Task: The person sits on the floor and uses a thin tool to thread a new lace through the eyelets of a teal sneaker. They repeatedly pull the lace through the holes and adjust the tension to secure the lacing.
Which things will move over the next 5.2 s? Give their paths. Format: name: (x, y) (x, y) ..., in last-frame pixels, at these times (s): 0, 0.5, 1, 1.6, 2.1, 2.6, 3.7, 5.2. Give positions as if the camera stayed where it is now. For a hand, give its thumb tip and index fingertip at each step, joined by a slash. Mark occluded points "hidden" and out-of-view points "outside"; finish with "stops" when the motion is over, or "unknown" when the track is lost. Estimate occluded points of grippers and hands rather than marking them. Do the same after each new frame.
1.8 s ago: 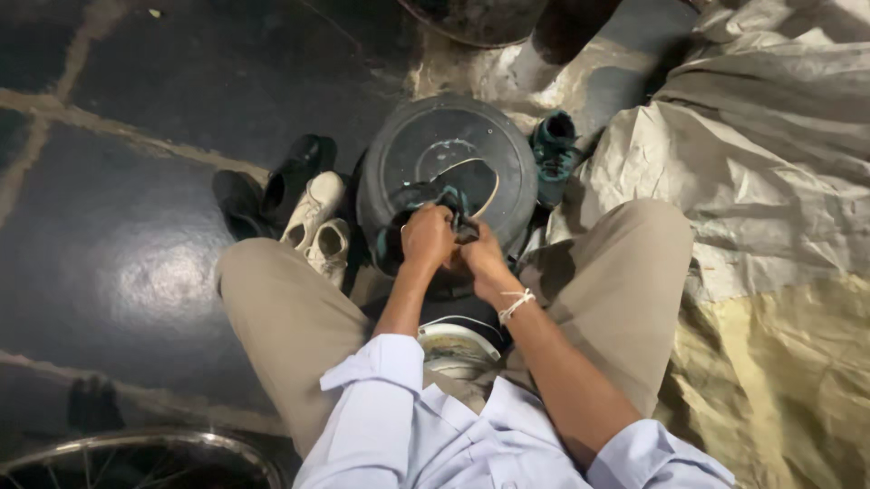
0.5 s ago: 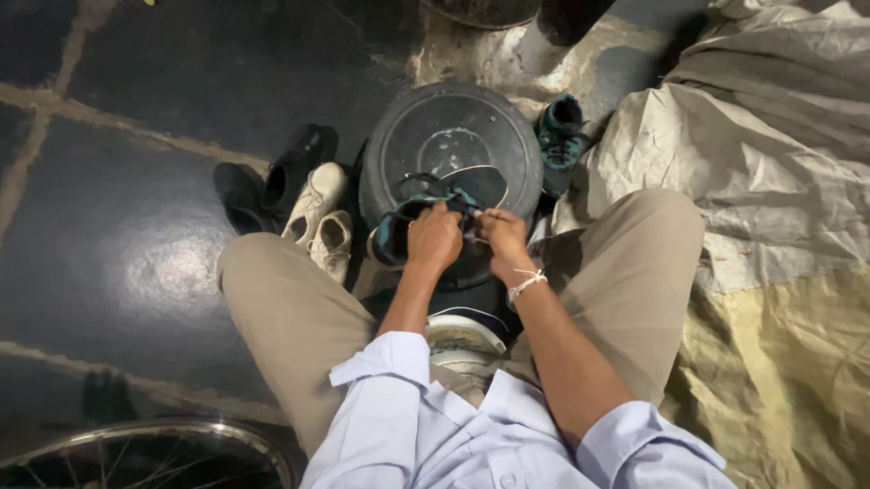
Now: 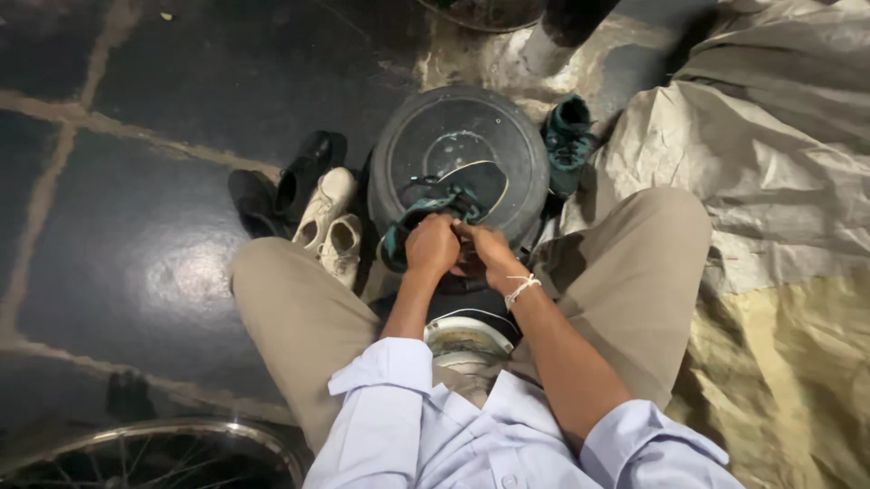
teal and black sneaker: (446, 209) (449, 216) (449, 209) (449, 209) (448, 215) (450, 215) (438, 199) (414, 205)
black shoelace: (451, 200) (465, 203) (466, 208) (466, 203) (466, 206) (468, 209) (460, 200) (440, 210)
left hand: (451, 225)/(453, 226) (412, 237)/(405, 237) (455, 228)/(464, 214) (457, 226)/(462, 215) (458, 232)/(465, 224) (458, 236)/(458, 236) (421, 210)/(419, 212) (410, 217)/(414, 205)
right hand: (459, 222)/(456, 238) (471, 222)/(476, 224) (464, 226)/(480, 220) (480, 221)/(477, 214) (487, 213)/(485, 225) (488, 198)/(499, 204) (493, 197)/(491, 193) (475, 206)/(476, 205)

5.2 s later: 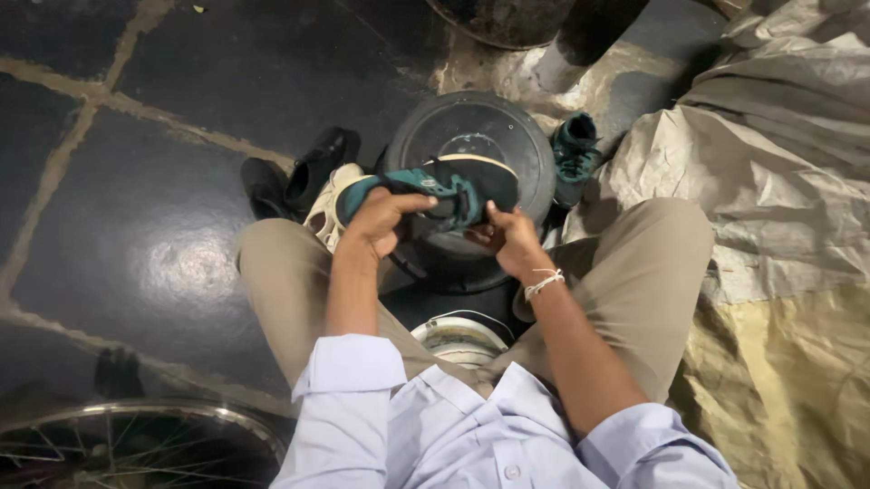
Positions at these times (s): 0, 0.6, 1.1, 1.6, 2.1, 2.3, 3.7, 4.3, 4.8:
teal and black sneaker: (432, 193) (436, 172) (451, 181) (448, 183) (452, 178) (453, 175) (461, 182) (449, 198) (456, 217)
black shoelace: (459, 198) (465, 163) (477, 167) (476, 163) (483, 168) (483, 166) (492, 174) (480, 190) (449, 181)
left hand: (431, 201)/(433, 192) (431, 193)/(428, 166) (470, 214)/(470, 196) (481, 216)/(479, 205) (466, 205)/(462, 187) (471, 204)/(464, 181) (486, 219)/(480, 195) (462, 214)/(454, 212) (448, 218)/(432, 226)
right hand: (490, 201)/(490, 202) (509, 176)/(524, 171) (495, 189)/(500, 187) (495, 186)/(499, 184) (493, 201)/(500, 176) (496, 200)/(512, 170) (505, 188)/(510, 184) (489, 209)/(492, 204) (492, 221)/(486, 221)

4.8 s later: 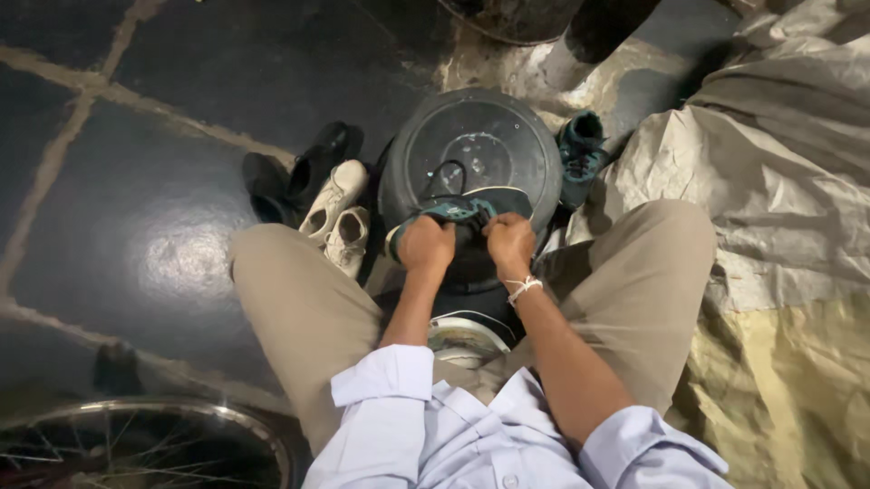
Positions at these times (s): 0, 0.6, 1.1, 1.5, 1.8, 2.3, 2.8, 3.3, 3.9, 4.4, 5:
teal and black sneaker: (459, 220) (457, 221) (459, 219) (464, 217) (464, 217) (464, 211) (468, 213) (467, 217) (463, 215) (453, 214) (468, 196)
black shoelace: (453, 183) (452, 182) (452, 181) (454, 180) (455, 179) (454, 175) (451, 174) (447, 176) (446, 182) (479, 221) (487, 203)
left hand: (451, 222)/(436, 229) (471, 239)/(471, 232) (465, 232)/(468, 219) (476, 232)/(476, 219) (480, 230)/(478, 223) (468, 223)/(476, 223) (465, 228)/(475, 220) (472, 221)/(476, 215) (470, 219)/(469, 212) (466, 221)/(462, 221) (470, 229)/(468, 234)
right hand: (496, 224)/(490, 224) (483, 223)/(490, 229) (489, 225)/(490, 217) (495, 227)/(497, 217) (495, 229)/(496, 219) (486, 222)/(490, 214) (485, 224)/(489, 227) (477, 237)/(478, 214) (482, 242)/(477, 216) (488, 234)/(478, 223) (496, 221)/(498, 211)

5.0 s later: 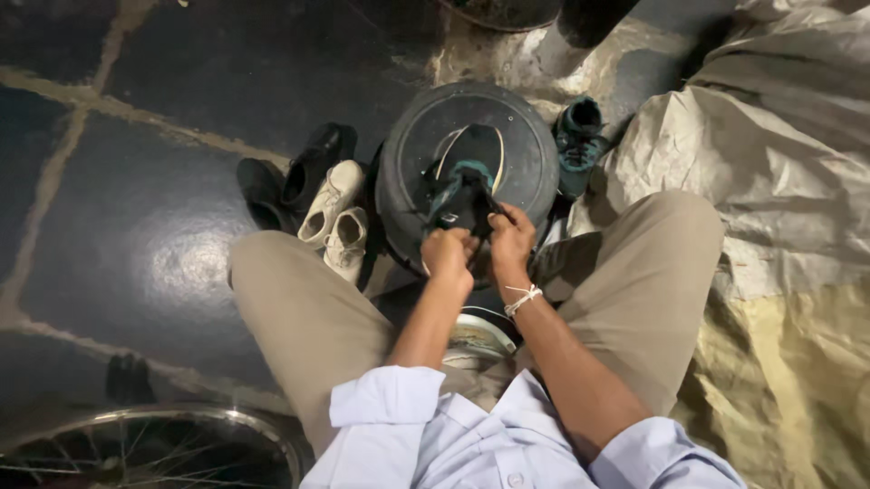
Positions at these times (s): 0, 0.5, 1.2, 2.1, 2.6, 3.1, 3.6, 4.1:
teal and black sneaker: (464, 193) (461, 184) (454, 227) (455, 225) stops
black shoelace: (484, 198) (455, 163) (461, 187) (462, 179) (471, 179) (467, 175) stops
left hand: (467, 227)/(465, 232) (449, 205)/(434, 190) (457, 224)/(453, 203) (443, 220)/(433, 198) (449, 220)/(449, 204) (464, 221)/(455, 218) (448, 216)/(439, 215) (457, 217)/(450, 215)
right hand: (494, 217)/(495, 206) (463, 240)/(465, 221) (469, 229)/(473, 229) (512, 192)/(509, 173) (509, 230)/(526, 211) (508, 226)/(524, 200) stops

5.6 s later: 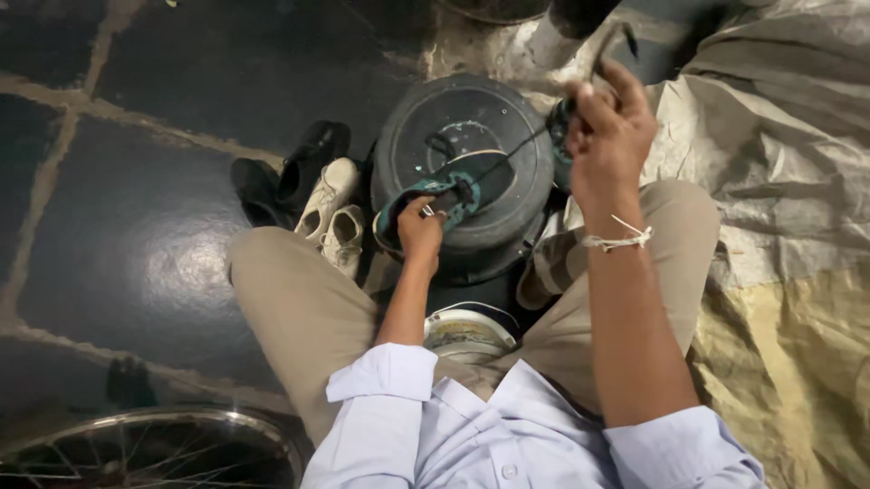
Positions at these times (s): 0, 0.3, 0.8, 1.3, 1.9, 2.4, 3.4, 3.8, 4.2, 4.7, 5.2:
teal and black sneaker: (443, 200) (439, 194) (444, 191) (447, 190) (444, 191) (447, 199) (447, 210) (448, 218) (454, 214) (449, 215) (447, 221)
black shoelace: (517, 148) (509, 164) (541, 160) (559, 162) (479, 190) (463, 186) (460, 166) (474, 181) (476, 178) (467, 171) (467, 174)
left hand: (443, 215)/(434, 198) (444, 211)/(432, 192) (435, 202)/(419, 175) (438, 195)/(436, 184) (437, 191)/(434, 183) (435, 215)/(421, 215) (447, 204)/(430, 199) (446, 208)/(433, 201) (455, 209)/(437, 190) (446, 202)/(430, 189) (459, 198)/(433, 198)
right hand: (583, 94)/(598, 67) (574, 142)/(584, 130) (661, 103)/(665, 86) (703, 102)/(714, 88) (507, 209)/(514, 198) (472, 212)/(475, 203) (497, 166)/(497, 178) (490, 173)/(490, 179) (496, 167)/(491, 171) (482, 215)/(475, 199) (483, 211)/(475, 204)

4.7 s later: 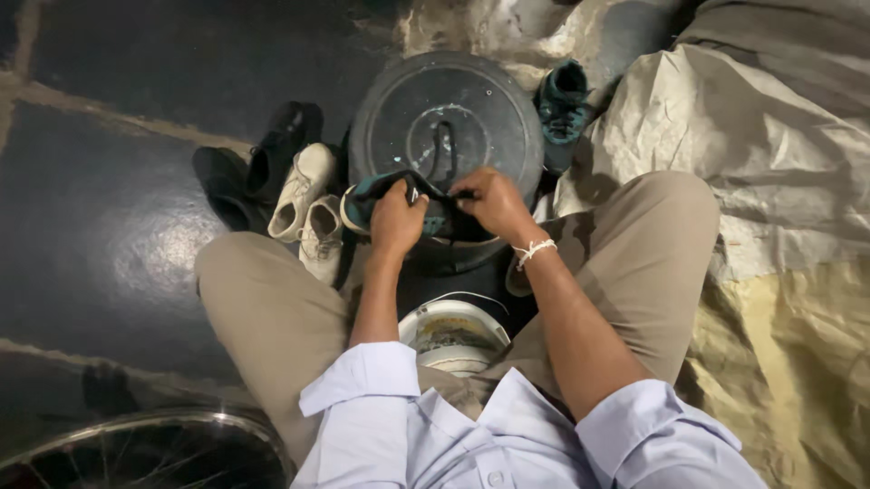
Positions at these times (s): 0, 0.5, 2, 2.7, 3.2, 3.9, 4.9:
teal and black sneaker: (430, 208) (426, 217) (411, 202) (412, 208) (412, 210) (402, 189) (413, 196)
black shoelace: (446, 160) (447, 163) (440, 162) (440, 163) (441, 164) (438, 187) (527, 144)
left hand: (425, 195)/(408, 181) (437, 192)/(411, 192) (422, 179)/(409, 170) (410, 191)/(396, 181) (413, 193)/(399, 174) (393, 181)/(374, 165) (402, 187)/(387, 187)
right hand: (464, 207)/(456, 191) (466, 203)/(456, 195) (451, 176)/(454, 175) (451, 176)/(451, 181) (453, 176)/(455, 183) (477, 203)/(490, 190) (708, 108)/(720, 52)

